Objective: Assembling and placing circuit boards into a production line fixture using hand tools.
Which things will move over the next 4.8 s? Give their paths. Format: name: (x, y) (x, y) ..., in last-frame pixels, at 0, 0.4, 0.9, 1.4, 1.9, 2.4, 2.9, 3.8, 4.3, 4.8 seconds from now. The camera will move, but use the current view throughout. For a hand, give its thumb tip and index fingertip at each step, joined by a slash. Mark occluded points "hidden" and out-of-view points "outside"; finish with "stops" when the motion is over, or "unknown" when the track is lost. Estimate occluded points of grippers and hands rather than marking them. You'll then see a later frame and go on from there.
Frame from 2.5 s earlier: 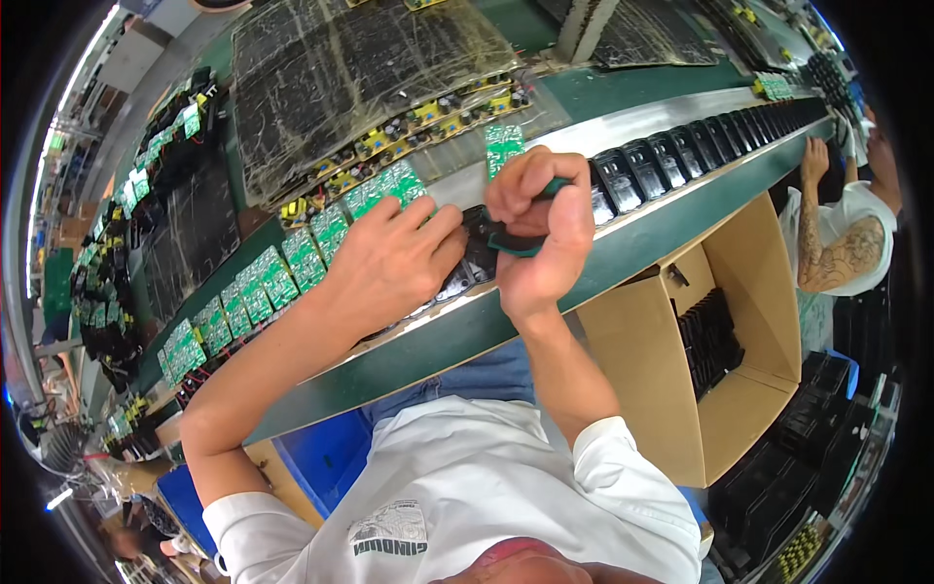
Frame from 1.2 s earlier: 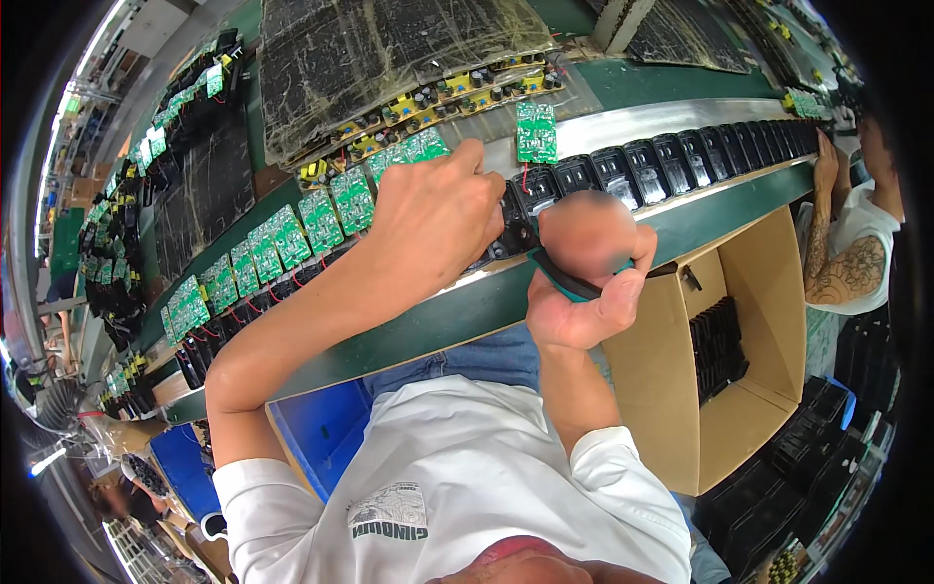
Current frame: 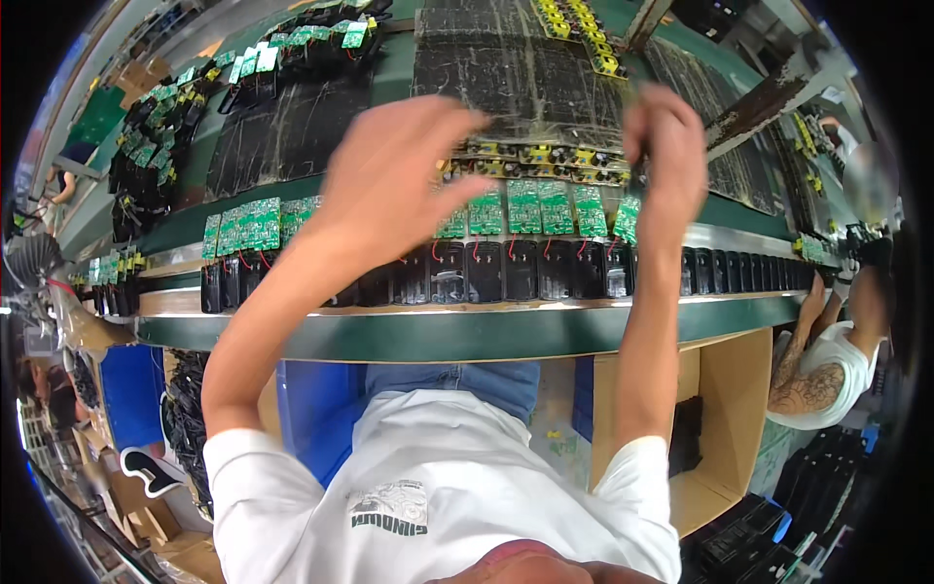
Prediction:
green-handled pliers: (636, 146) (535, 77) (545, 73) stops
bunch of green circuit boards wired to black cases: (423, 248) (423, 248) (396, 243) (368, 240) (329, 243) (316, 238) (345, 241) (345, 248) (327, 239) (273, 115)
left hand: (481, 182)/(476, 118) (212, 246)/(193, 229) (228, 251)/(207, 233) (237, 245)/(212, 223) (235, 237)/(216, 215) (232, 228)/(216, 209) (283, 212)/(272, 208) (296, 243)/(304, 226) (270, 223)/(287, 206) (235, 108)/(240, 86)
right hand: (658, 115)/(638, 101) (554, 116)/(562, 84) (543, 246)/(547, 170) (556, 236)/(553, 181) (420, 247)/(419, 185) (325, 221)/(331, 157) (362, 224)/(387, 177) (343, 231)/(380, 206) (319, 220)/(339, 193) (273, 96)/(278, 71)

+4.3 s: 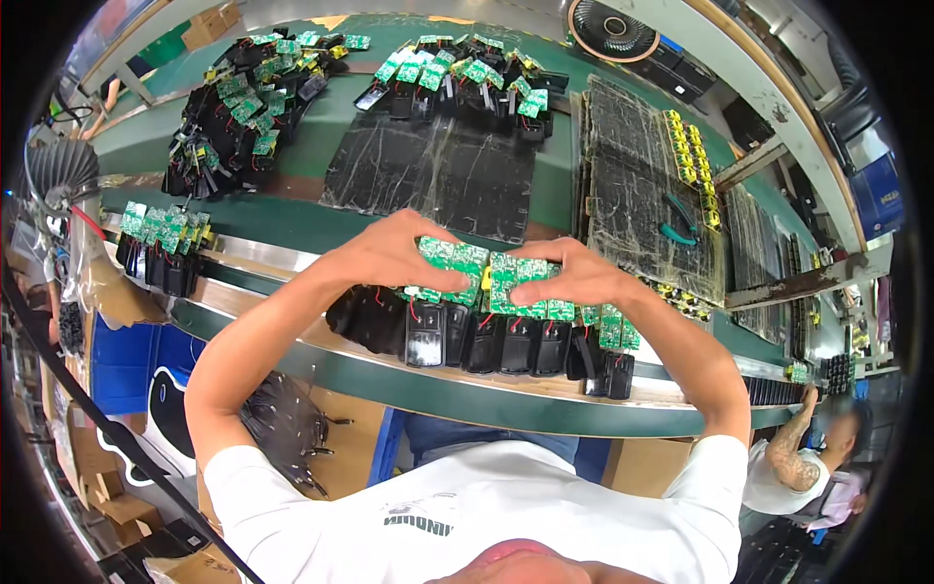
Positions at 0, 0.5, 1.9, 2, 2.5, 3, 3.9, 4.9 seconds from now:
bunch of green circuit boards wired to black cases: (474, 304) (444, 150) (448, 133) stops
green circuit board wired to a black case: hidden hidden (541, 70) (541, 71) (522, 61) stops
green circuit board wired to a black case: hidden hidden (549, 114) (549, 114) (549, 114) (549, 114) (553, 115) (542, 81)
left hand: (457, 284)/(455, 262) (417, 126)/(420, 100) (362, 96)/(353, 90) (369, 98)/(365, 96) (372, 103)/(366, 108) (374, 101)/(365, 102) (371, 100)/(354, 93) (380, 104)/(354, 98)
right hand: (513, 300)/(505, 267) (478, 143)/(474, 111) (544, 88)/(555, 64) (542, 90)/(553, 67) (522, 68)/(534, 65) (525, 70)/(537, 64) (561, 115)/(569, 114) (555, 89)/(555, 82)

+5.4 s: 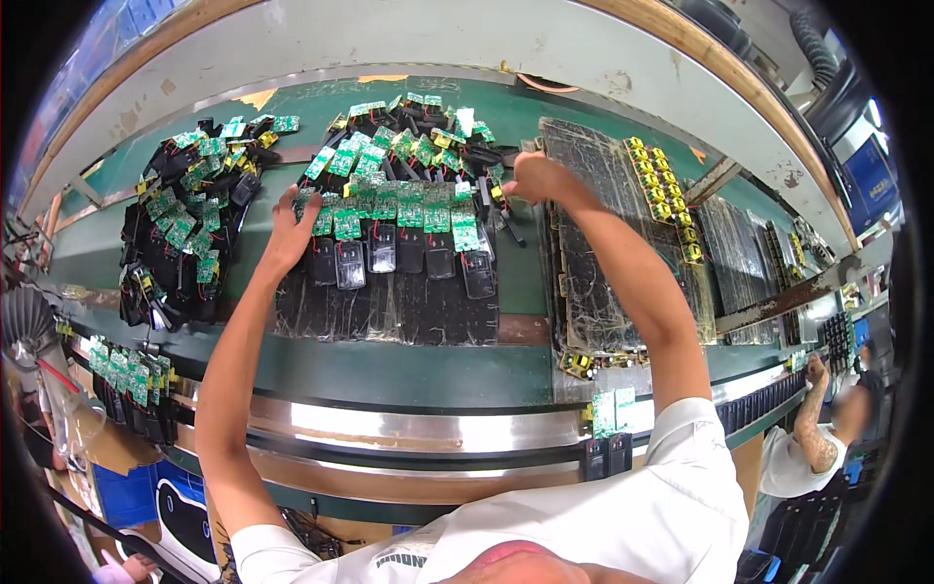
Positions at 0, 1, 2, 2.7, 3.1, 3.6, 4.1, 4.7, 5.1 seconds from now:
green-handled pliers: (666, 274) (666, 274) (666, 274) (666, 274) (679, 263) (773, 408) (784, 365) (782, 378) (793, 397)
green circuit board wired to a black case: (501, 197) (504, 169) (451, 167) hidden hidden hidden hidden hidden hidden
pair of green circuit boards with black cases: (610, 431) (610, 431) (610, 431) (610, 431) (588, 446) (602, 427) (610, 434) (578, 434) (565, 444)
left hand: (318, 197)/(292, 188) (322, 196)/(297, 189) (302, 188)/(283, 193) (516, 378)/(529, 358) (610, 440)/(640, 408) (609, 437)/(633, 406) (599, 444)/(620, 407) (564, 456)/(590, 416) (518, 450)/(559, 413)
right hand: (509, 179)/(527, 177) (498, 169)/(510, 154) (547, 195)/(549, 190) (647, 305)/(657, 259) (679, 275)/(679, 249) (771, 401)/(766, 401) (782, 368)/(787, 364) (779, 377)/(785, 372) (791, 391)/(793, 390)

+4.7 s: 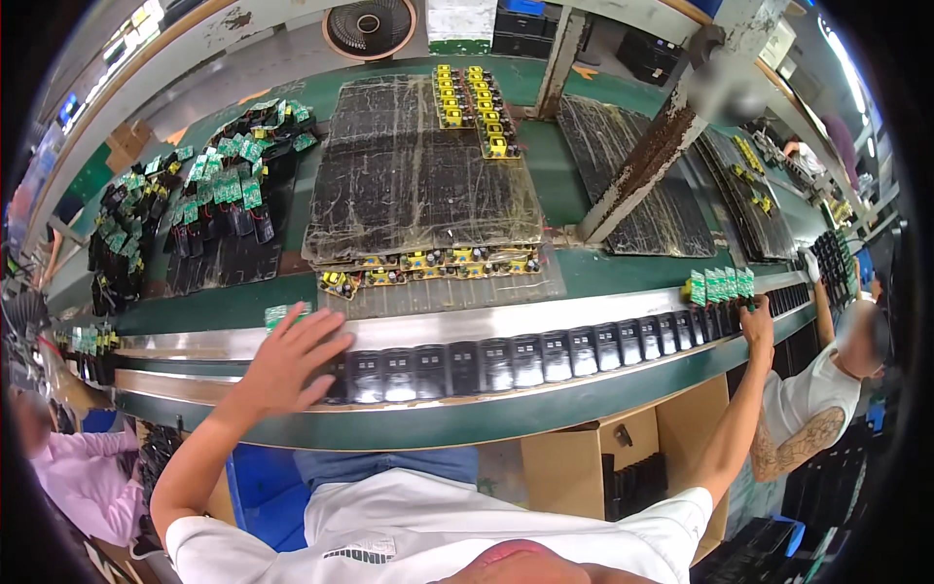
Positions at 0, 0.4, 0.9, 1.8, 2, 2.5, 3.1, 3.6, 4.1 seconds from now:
green-handled pliers: (752, 307) (759, 324) (588, 480) (358, 395) (305, 383) (258, 386) (254, 410) (252, 398) (257, 376)
pair of green circuit boards with black cases: (286, 339) (257, 342) (222, 345) stops
circuit board with yellow parts and red wire: (499, 146) (499, 146) (498, 131) (332, 395) (283, 401) (233, 378) (254, 374) (258, 373) hidden
left hand: (330, 381)/(351, 338) (273, 365)/(295, 326) (505, 156)/(510, 130) (339, 420)/(357, 386) (306, 423)/(305, 395) (255, 382)/(257, 375) (272, 376)/(279, 362) stops
right hand: (746, 306)/(755, 298) (751, 314)/(758, 314) (633, 437)/(623, 432) (352, 395)/(349, 384) (311, 390)/(311, 395) (293, 357)/(283, 361) (280, 413)/(284, 407) (277, 387)/(279, 394) (284, 354)/(277, 360)

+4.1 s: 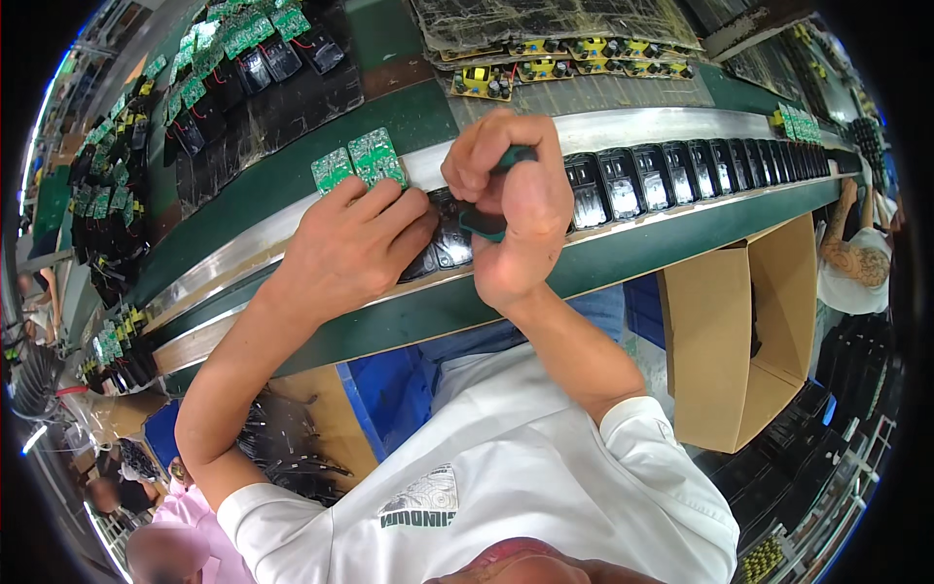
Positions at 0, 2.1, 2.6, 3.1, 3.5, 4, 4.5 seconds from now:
green-handled pliers: (490, 213) (532, 268) (496, 236) (511, 241) (695, 274) (792, 262) (738, 187)
circuit board with yellow parts and red wire: hidden hidden hidden hidden outside outside (670, 153)
left hand: (414, 236)/(421, 219) (426, 211)/(420, 215) (431, 214)/(421, 217) (433, 143)/(436, 113) outside outside (621, 184)/(676, 34)
right hand: (508, 167)/(487, 183) (569, 257)/(526, 237) (516, 194)/(489, 201) (492, 245)/(468, 253) (723, 290)/(649, 281) (797, 270)/(785, 238) (658, 172)/(677, 119)

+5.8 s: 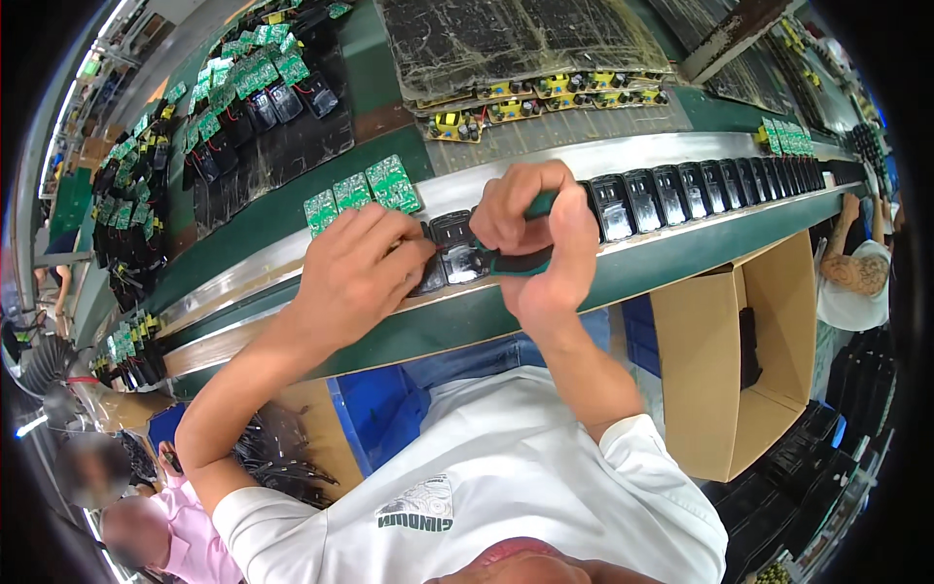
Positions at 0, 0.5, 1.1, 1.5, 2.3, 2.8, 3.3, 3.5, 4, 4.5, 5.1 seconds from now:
green-handled pliers: (525, 248) (527, 297) (504, 244) (481, 246) (530, 290) (532, 292) (526, 281) (505, 241) (517, 254) (530, 231) (672, 280)
circuit board with yellow parts and red wire: (397, 255) (408, 246) (409, 244) hidden hidden (435, 239) hidden hidden hidden (511, 157) (537, 125)
left hand: (417, 259)/(426, 247) (427, 252)/(437, 232) (430, 253)/(433, 239) (427, 250)/(426, 240) (446, 233)/(441, 231) (437, 236)/(439, 235) (432, 239)/(437, 235) (435, 243)/(437, 236) (433, 248)/(430, 235) (435, 213)/(446, 183) (492, 23)/outside
right hand: (567, 195)/(509, 213) (551, 304)/(509, 291) (533, 213)/(503, 223) (505, 219)/(485, 223) (565, 297)/(529, 278) (559, 297)/(530, 279) (551, 275)/(524, 263) (532, 214)/(507, 212) (514, 241)/(498, 247) (518, 235)/(497, 240) (711, 298)/(644, 284)

